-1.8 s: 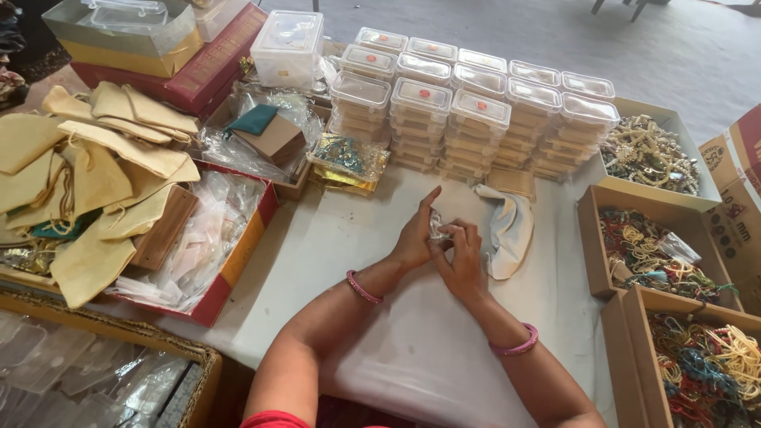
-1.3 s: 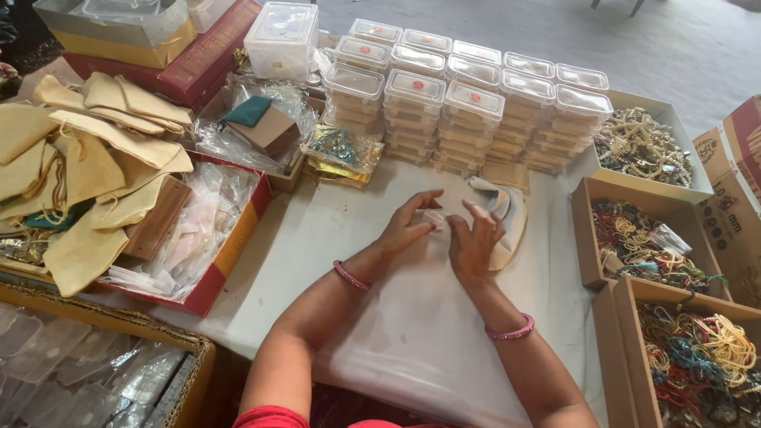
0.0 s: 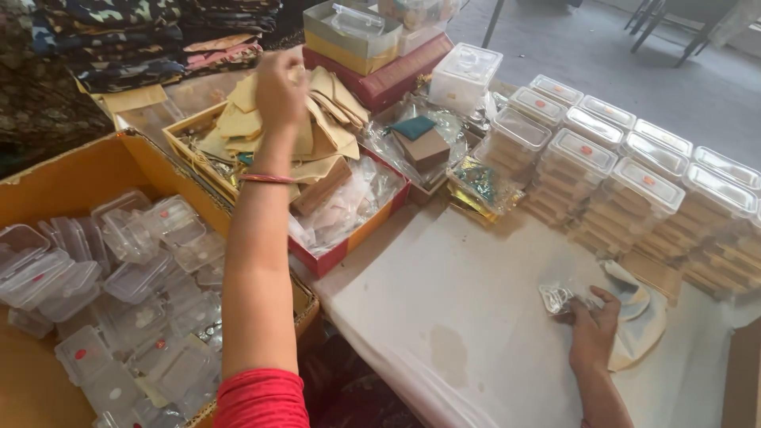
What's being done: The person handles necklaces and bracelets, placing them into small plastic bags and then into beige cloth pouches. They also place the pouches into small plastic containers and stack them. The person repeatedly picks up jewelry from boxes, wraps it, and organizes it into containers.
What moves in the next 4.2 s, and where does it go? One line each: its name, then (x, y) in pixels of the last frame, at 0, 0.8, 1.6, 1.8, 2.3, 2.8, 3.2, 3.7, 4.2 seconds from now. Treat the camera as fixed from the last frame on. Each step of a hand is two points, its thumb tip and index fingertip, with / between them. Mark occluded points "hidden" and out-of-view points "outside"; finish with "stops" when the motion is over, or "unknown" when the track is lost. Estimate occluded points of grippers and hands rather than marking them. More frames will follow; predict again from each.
small clear plastic bag with jewelry: (562, 298) (568, 299) (568, 300) (566, 302) (556, 293) (525, 287) (533, 293) (514, 303) hidden
beige cloth pouch: hidden (254, 100) (427, 99) (521, 220) (505, 286) (495, 286) (500, 257) (520, 265) (521, 272)
left hand: (305, 72)/(298, 66) (275, 124)/(264, 116) (421, 83)/(419, 81) (519, 198)/(516, 191) (516, 301)/(507, 281) (518, 270)/(511, 268) (522, 284)/(517, 279) (519, 284)/(514, 274) (511, 281)/(523, 267)
right hand: (573, 299)/(590, 289) (573, 298)/(590, 287) (566, 297)/(590, 288) (565, 300)/(595, 287) (561, 295)/(579, 285) (522, 294)/(529, 286) (522, 294)/(536, 285) (513, 316)/(520, 288) (527, 295)/(530, 275)

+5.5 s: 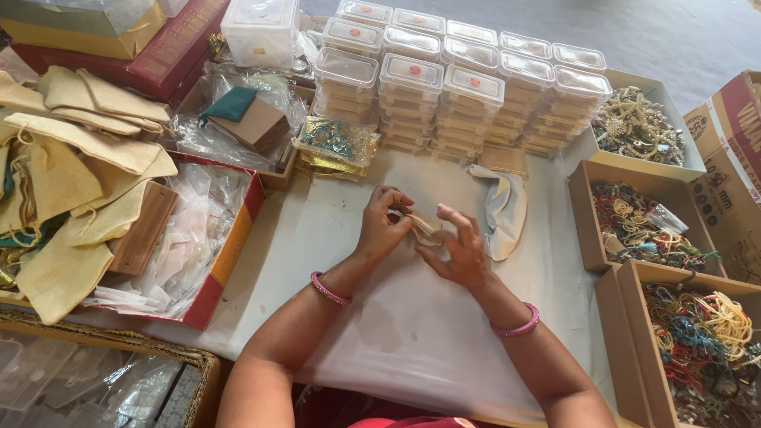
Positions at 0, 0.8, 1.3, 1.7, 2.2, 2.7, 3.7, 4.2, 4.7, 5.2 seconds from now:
small clear plastic bag with jewelry: hidden (453, 215) (444, 214) (433, 228) (432, 239) hidden hidden hidden hidden hidden
beige cloth pouch: (424, 231) (428, 236) (431, 232) (423, 249) (423, 244) (429, 252) (433, 235) (424, 234) (430, 236) (437, 235)
left hand: (408, 217)/(408, 205) (412, 203)/(412, 203) (434, 240)/(431, 197) (426, 258)/(451, 208) (442, 270)/(448, 232) (443, 280)/(457, 237) (419, 272)/(414, 248) (403, 246)/(400, 236) (429, 241)/(424, 229) (431, 249)/(430, 241)
right hand: (419, 246)/(432, 230) (445, 232)/(447, 229) (448, 229)/(448, 224) (437, 242)/(431, 234) (442, 255)/(438, 246) (440, 262)/(433, 256) (465, 238)/(450, 229) (445, 251)/(436, 244) (439, 252)/(435, 243) (441, 256)/(444, 245)

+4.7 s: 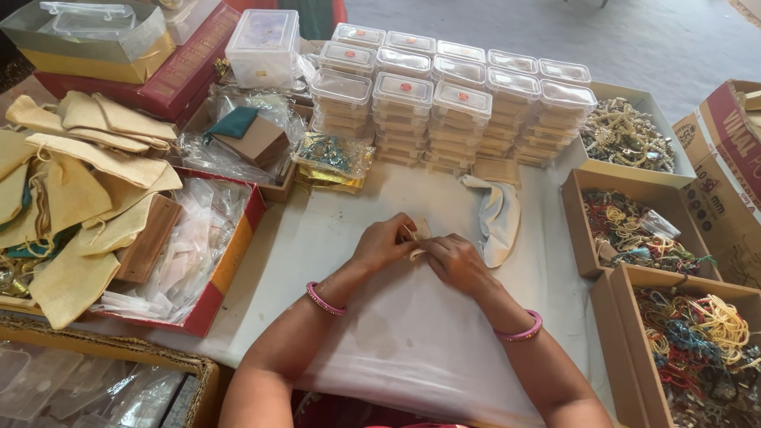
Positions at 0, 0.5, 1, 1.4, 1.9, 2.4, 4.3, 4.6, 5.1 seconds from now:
beige cloth pouch: (419, 240) (425, 239) (419, 246) (420, 251) (413, 256) (410, 253) hidden (431, 233) (430, 241)
small clear plastic container with red sticker: hidden hidden hidden hidden hidden hidden hidden outside (363, 224)
left hand: (417, 246)/(412, 234) (419, 253)/(418, 245) (413, 242)/(411, 237) (411, 244)/(409, 237) (409, 254)/(402, 246) (412, 253)/(410, 242) outside outside (363, 248)/(349, 200)
right hand: (428, 256)/(423, 247) (429, 260)/(431, 248) (438, 234)/(444, 212) (440, 235)/(435, 219) (420, 255)/(420, 244) (418, 255)/(422, 228) unknown

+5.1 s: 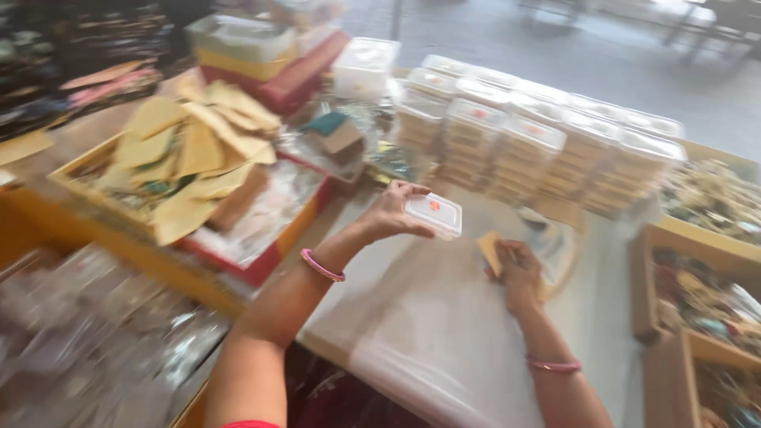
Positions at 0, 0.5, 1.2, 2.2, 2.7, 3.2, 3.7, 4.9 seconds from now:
beige cloth pouch: (490, 252) (499, 231) (492, 234) (467, 244) (475, 247) (468, 245) (470, 244) hidden
small clear plastic container with red sticker: (433, 214) (470, 230) (467, 247) (467, 243) (475, 247) (469, 244) (471, 243) (556, 192)
white cloth: (552, 247) (552, 247) (552, 247) (552, 247) (613, 241) (594, 253) stops
left hand: (429, 233)/(425, 192) (464, 247)/(465, 215) (456, 263)/(459, 206) (453, 263)/(458, 237) (454, 270)/(461, 243) (457, 253)/(464, 226) (459, 249)/(468, 223) (456, 249)/(460, 232)
right hand: (501, 248)/(502, 245) (482, 256)/(491, 236) (499, 246)/(504, 235) (469, 256)/(481, 242) (591, 262)/(598, 251) (476, 261)/(487, 230) (479, 260)/(497, 226) (561, 217)/(568, 199)

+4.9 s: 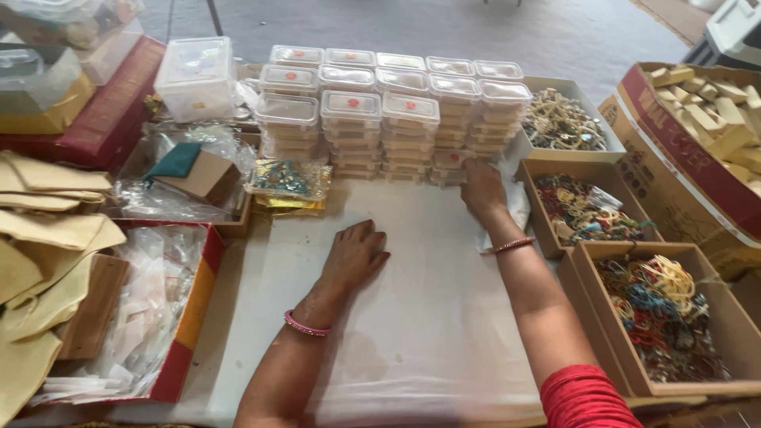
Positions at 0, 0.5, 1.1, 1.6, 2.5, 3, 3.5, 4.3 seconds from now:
bunch of cream cord necklaces: (668, 277) (668, 277) (668, 277) (668, 277) (654, 265) (619, 281) (637, 285) (637, 285)
right hand: (464, 183)/(464, 165) (624, 255)/(633, 220) (663, 348)/(654, 330) (700, 350)/(692, 342) (644, 279)/(649, 267) (614, 312)/(633, 293) (684, 312)/(693, 304) outside

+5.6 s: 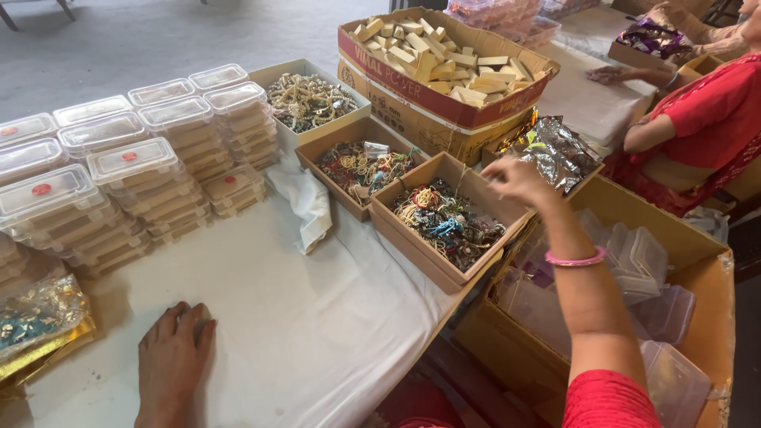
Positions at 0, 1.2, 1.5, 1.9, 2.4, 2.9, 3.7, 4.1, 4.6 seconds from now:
beaded necklace with green cord: hidden (504, 160) (499, 153) (466, 141) (282, 314) (282, 304) (276, 251) stops
black cord pendant necklace: hidden hidden (488, 160) (447, 135) (241, 381) (219, 384) (194, 381) (291, 241) hidden
left hand: (210, 325)/(197, 307) (210, 325)/(198, 307) (212, 327)/(198, 309) (210, 328)/(196, 310) (193, 314)/(184, 306) (254, 347)/(239, 328) (198, 328)/(194, 314) (226, 326)/(213, 306) (229, 302)/(216, 295)
right hand: (488, 188)/(484, 177) (537, 88)/(534, 82) (530, 71)/(517, 70) (477, 60)/(472, 43) (282, 271)/(256, 235) (306, 276)/(300, 275) (256, 405)/(226, 381) (328, 230)/(318, 220) (371, 240)/(383, 196)

